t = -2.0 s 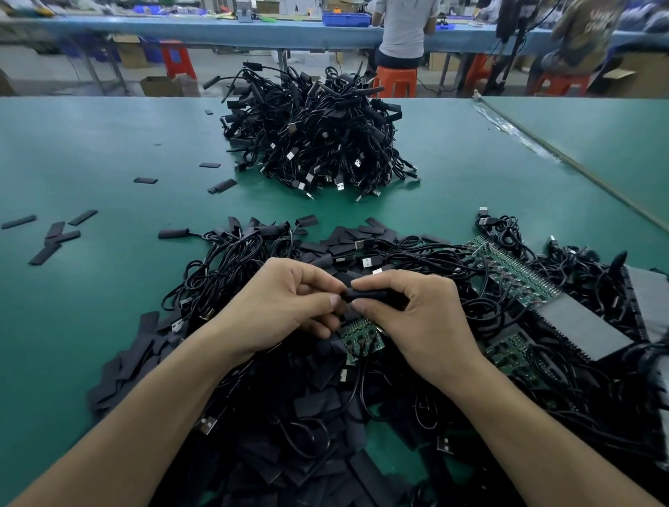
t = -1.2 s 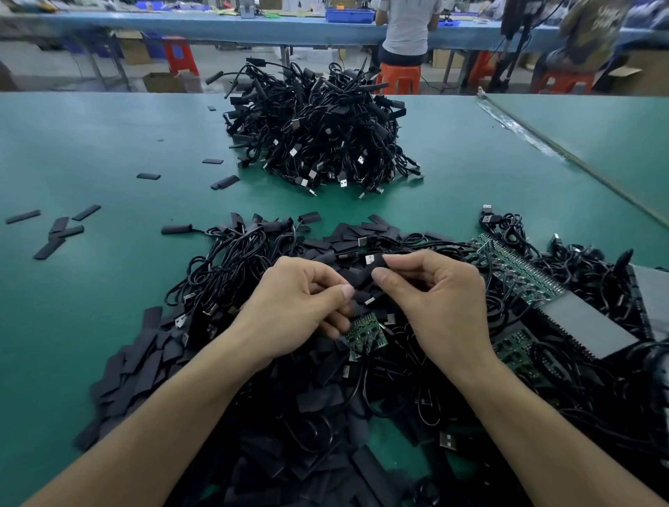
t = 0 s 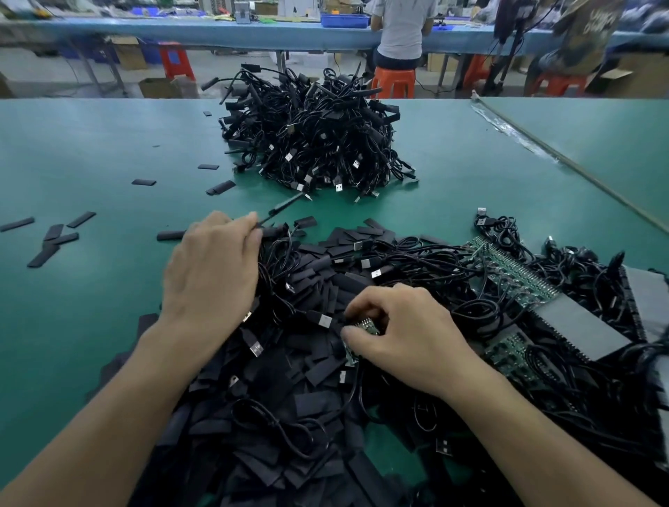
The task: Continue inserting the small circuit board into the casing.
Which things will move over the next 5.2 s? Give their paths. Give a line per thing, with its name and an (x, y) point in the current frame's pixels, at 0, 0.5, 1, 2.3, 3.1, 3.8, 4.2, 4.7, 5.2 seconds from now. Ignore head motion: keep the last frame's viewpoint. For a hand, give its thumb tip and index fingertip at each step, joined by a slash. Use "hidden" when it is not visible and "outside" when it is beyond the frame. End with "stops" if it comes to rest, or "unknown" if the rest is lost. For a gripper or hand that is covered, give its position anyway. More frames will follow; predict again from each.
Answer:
black USB cable with sleeved end: (284, 205) (273, 231) stops
black USB cable with small green circuit board: (355, 341) (368, 274) (369, 303) (368, 315) (370, 316) (370, 313) (368, 293) (367, 304) (364, 305)
black USB cable with small green circuit board: (365, 328) (373, 275) (377, 305) (376, 318) (377, 317) (377, 315) (393, 294) hidden hidden
black USB cable with small green circuit board: (372, 327) (377, 319) (384, 308) (384, 319) (384, 317) (382, 316) (399, 294) hidden hidden
left hand: (256, 225)/(253, 210) (392, 294)/(366, 295) (381, 279)/(370, 289) (370, 293)/(368, 302) (378, 295)/(372, 301) (372, 293)/(366, 298) (366, 297)/(367, 292) (365, 309)/(363, 309) (365, 313)/(361, 317)
right hand: (341, 328)/(345, 317) (370, 267)/(386, 264) (375, 273)/(370, 283) (364, 287)/(356, 299) (368, 286)/(355, 294) (364, 283)/(361, 292) (369, 298)/(371, 295) (372, 308)/(366, 311) (369, 307)/(362, 305)

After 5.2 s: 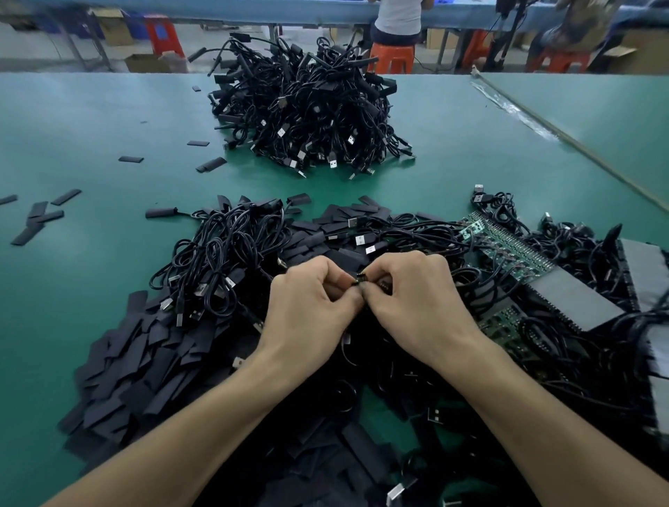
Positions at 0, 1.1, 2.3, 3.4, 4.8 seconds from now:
black USB cable with small green circuit board: (359, 280) (164, 129) (313, 246) (316, 243) (332, 253)
left hand: (359, 288)/(355, 291) (164, 136)/(165, 120) (309, 245)/(312, 240) (308, 244)/(313, 239) (320, 257)/(334, 242)
right hand: (363, 282)/(356, 281) (377, 270)/(368, 275) (340, 291)/(353, 272) (374, 238)/(378, 252) (351, 265)/(356, 244)

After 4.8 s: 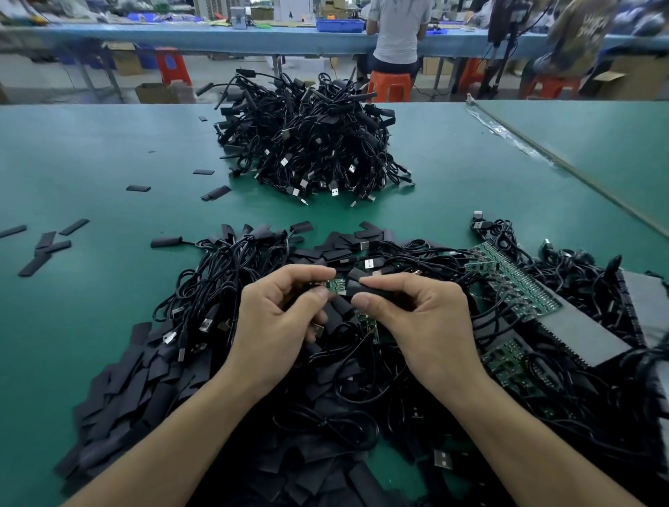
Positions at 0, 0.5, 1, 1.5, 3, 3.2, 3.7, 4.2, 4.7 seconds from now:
black USB cable with small green circuit board: (334, 285) (336, 292) (334, 300) (334, 290) (342, 303) (343, 298) (342, 300) (297, 229) (252, 246)
black sleeve casing: (365, 290) (371, 298) (364, 305) (372, 298) (372, 304) (363, 289) (358, 287) (320, 212) (274, 241)
left hand: (323, 289)/(336, 275) (321, 293)/(338, 285) (326, 301)/(346, 292) (321, 285)/(327, 303) (334, 301)/(342, 315) (334, 299)/(340, 313) (337, 302)/(343, 314) (308, 250)/(319, 264) (257, 253)/(229, 201)
right hand: (353, 299)/(358, 277) (353, 303)/(355, 283) (344, 313)/(346, 293) (350, 305)/(354, 281) (347, 311)/(352, 280) (360, 292)/(374, 277) (364, 289)/(367, 265) (378, 275)/(379, 265) (358, 295)/(361, 276)

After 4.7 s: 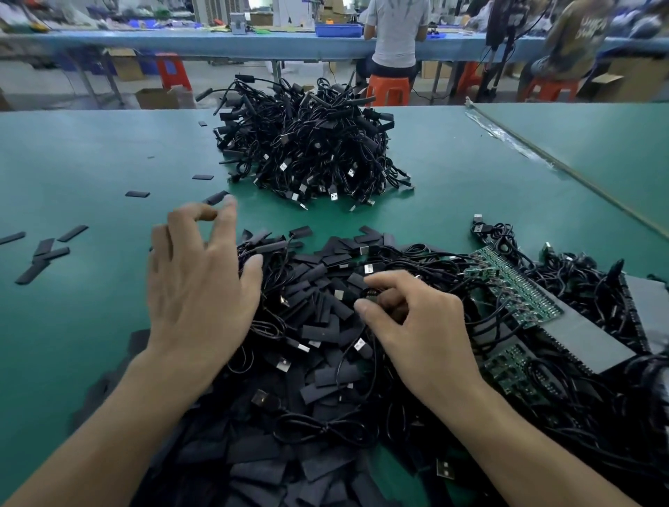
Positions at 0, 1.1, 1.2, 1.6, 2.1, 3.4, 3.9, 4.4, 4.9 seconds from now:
black USB cable with small green circuit board: hidden (318, 256) (322, 262) (275, 229) (332, 291) (342, 285) (331, 295) (326, 275) (334, 275)
black USB cable with small green circuit board: hidden (334, 315) (342, 312) (284, 311) hidden hidden hidden hidden hidden
black sleeve casing: hidden hidden hidden hidden hidden (368, 311) (352, 304) (346, 319) (360, 292)
left hand: (256, 260)/(228, 207) (316, 261)/(326, 279) (318, 267)/(328, 289) (264, 230)/(273, 233) (322, 286)/(321, 297) (339, 294)/(346, 311) (330, 299)/(326, 314) (321, 281)/(319, 298) (332, 283)/(333, 292)
right hand: (357, 301)/(361, 281) (340, 328)/(337, 317) (345, 323)/(342, 318) (330, 339)/(333, 299) (332, 333)/(326, 303) (341, 315)/(340, 292) (339, 310)/(338, 291) (348, 322)/(345, 308) (359, 300)/(352, 298)

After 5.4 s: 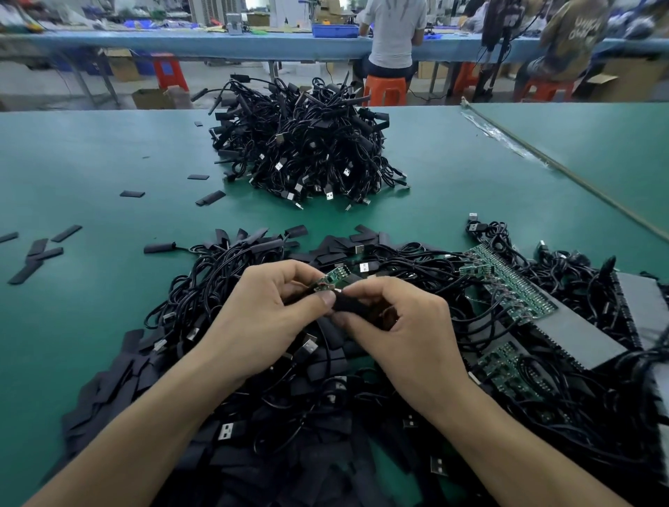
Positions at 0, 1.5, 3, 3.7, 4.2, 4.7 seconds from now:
black USB cable with small green circuit board: (336, 276) (321, 300) (321, 304) (328, 315) stops
black sleeve casing: (353, 305) (355, 306) (356, 308) (353, 318) (350, 315) (345, 316)
left hand: (330, 297)/(334, 292) (308, 288)/(331, 300) (316, 301)/(325, 311) (323, 315)/(326, 329) stops
right hand: (333, 316)/(339, 291) (343, 313)/(343, 293) (339, 315)/(339, 292) (334, 317)/(326, 297) (340, 318)/(336, 296) (338, 317)/(334, 299)

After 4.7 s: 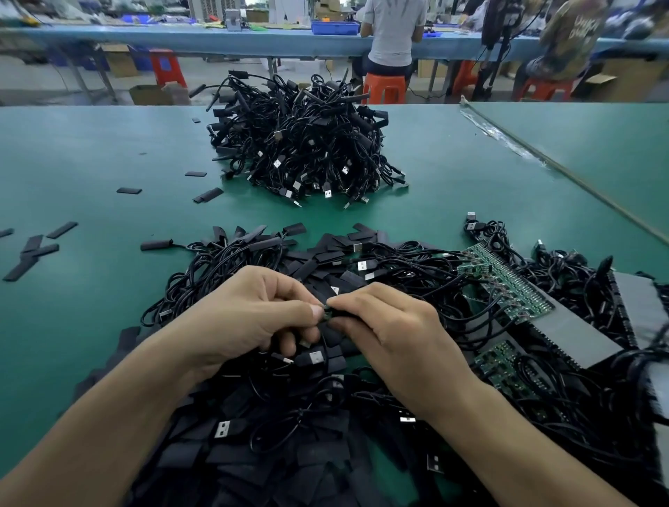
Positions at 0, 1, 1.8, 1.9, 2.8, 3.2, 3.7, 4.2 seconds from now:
black USB cable with small green circuit board: (326, 313) (322, 307) (322, 310) (321, 310) (325, 296) (324, 297) (321, 298) (331, 273)
black sleeve casing: (343, 315) (335, 308) (332, 311) (334, 311) (350, 287) (344, 285) (340, 286) (370, 261)
left hand: (323, 312)/(326, 326) (319, 307)/(324, 314) (316, 318)/(315, 326) (318, 315)/(318, 323) (320, 301)/(318, 311) (321, 301)/(319, 309) (319, 302)/(317, 309) (321, 281)/(315, 294)
right hand: (336, 315)/(332, 297) (340, 312)/(335, 292) (340, 312)/(334, 296) (340, 314)/(332, 292) (348, 293)/(363, 269) (357, 286)/(360, 274) (351, 290)/(354, 278) (388, 264)/(388, 256)

